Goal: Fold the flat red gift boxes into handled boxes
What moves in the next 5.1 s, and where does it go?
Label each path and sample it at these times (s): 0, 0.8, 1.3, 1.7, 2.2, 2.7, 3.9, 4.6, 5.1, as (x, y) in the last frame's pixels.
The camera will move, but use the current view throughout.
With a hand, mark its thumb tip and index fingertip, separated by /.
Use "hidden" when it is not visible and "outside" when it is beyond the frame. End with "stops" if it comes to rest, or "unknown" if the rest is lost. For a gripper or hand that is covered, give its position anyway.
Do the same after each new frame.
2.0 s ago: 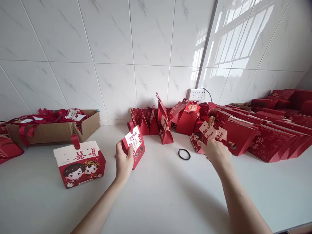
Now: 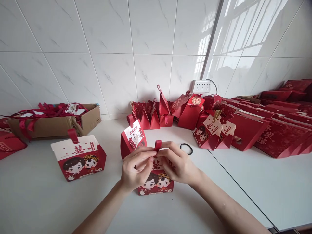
left hand: (151, 156)/(158, 155) (148, 156)/(158, 153) (150, 156)/(158, 155) (150, 155)/(156, 154) (153, 156)/(152, 151) (154, 155)/(153, 159) (155, 155)/(155, 159) stops
right hand: (164, 156)/(155, 158) (164, 158)/(158, 161) (162, 157)/(157, 157) (160, 156)/(159, 151) (160, 156)/(160, 151) (160, 155)/(162, 151) (158, 154)/(161, 149) (158, 155)/(166, 151) (159, 154)/(170, 153)

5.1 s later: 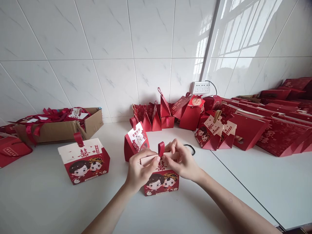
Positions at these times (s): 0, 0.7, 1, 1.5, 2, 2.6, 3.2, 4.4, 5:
red and cream gift box with cartoon couple and ribbon loop: (161, 174) (161, 174) (161, 174) (162, 175) (161, 174) (161, 175) (172, 153) (170, 146) (162, 147)
left hand: (159, 157)/(159, 162) (160, 156)/(160, 161) (160, 158)/(160, 160) (160, 157)/(159, 163) (159, 157)/(158, 163) (159, 158)/(159, 163) (156, 154)/(148, 138) (166, 164)/(149, 139) (151, 147)/(150, 138)
right hand: (164, 156)/(174, 155) (163, 157)/(166, 153) (163, 158)/(166, 154) (163, 157)/(166, 154) (163, 156)/(167, 153) (163, 157)/(169, 150) (179, 132)/(180, 136) (176, 136)/(177, 136) (176, 134)/(173, 137)

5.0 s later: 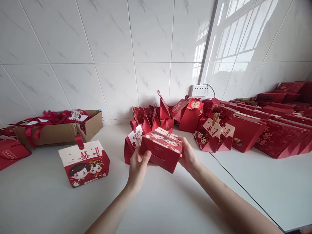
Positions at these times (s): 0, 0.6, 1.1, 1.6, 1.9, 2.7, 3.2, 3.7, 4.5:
red and cream gift box with cartoon couple and ribbon loop: (162, 149) (158, 147) (158, 142) (168, 150) (168, 153) (163, 150) (152, 142) (148, 132) (163, 138)
left hand: (150, 149)/(149, 140) (143, 143)/(147, 143) (142, 141)/(143, 137) (160, 165)/(147, 139) (161, 169)/(145, 142) (161, 164)/(142, 145) (150, 152)/(138, 146) (146, 145)/(136, 138) (145, 147)/(148, 144)
right hand: (175, 136)/(172, 139) (179, 133)/(181, 152) (172, 144)/(171, 152) (170, 142)/(171, 136) (170, 142)/(174, 135) (174, 142)/(181, 132) (167, 155)/(157, 141) (160, 163)/(165, 168) (176, 135)/(172, 136)

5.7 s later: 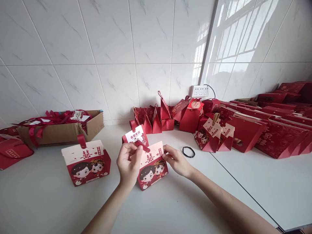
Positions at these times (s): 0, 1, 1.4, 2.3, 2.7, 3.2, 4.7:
left hand: (143, 146)/(135, 151) (147, 148)/(145, 140) stops

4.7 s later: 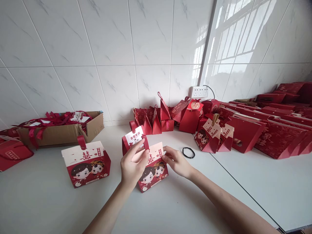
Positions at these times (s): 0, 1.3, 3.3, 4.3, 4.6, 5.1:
red and cream gift box with cartoon couple and ribbon loop: (152, 168) (174, 154) (161, 148) (159, 147) stops
left hand: (146, 150)/(144, 140) (163, 164)/(152, 142) (158, 155)/(145, 145) (164, 161)/(137, 134) stops
right hand: (161, 155)/(157, 156) (175, 140)/(171, 139) unknown

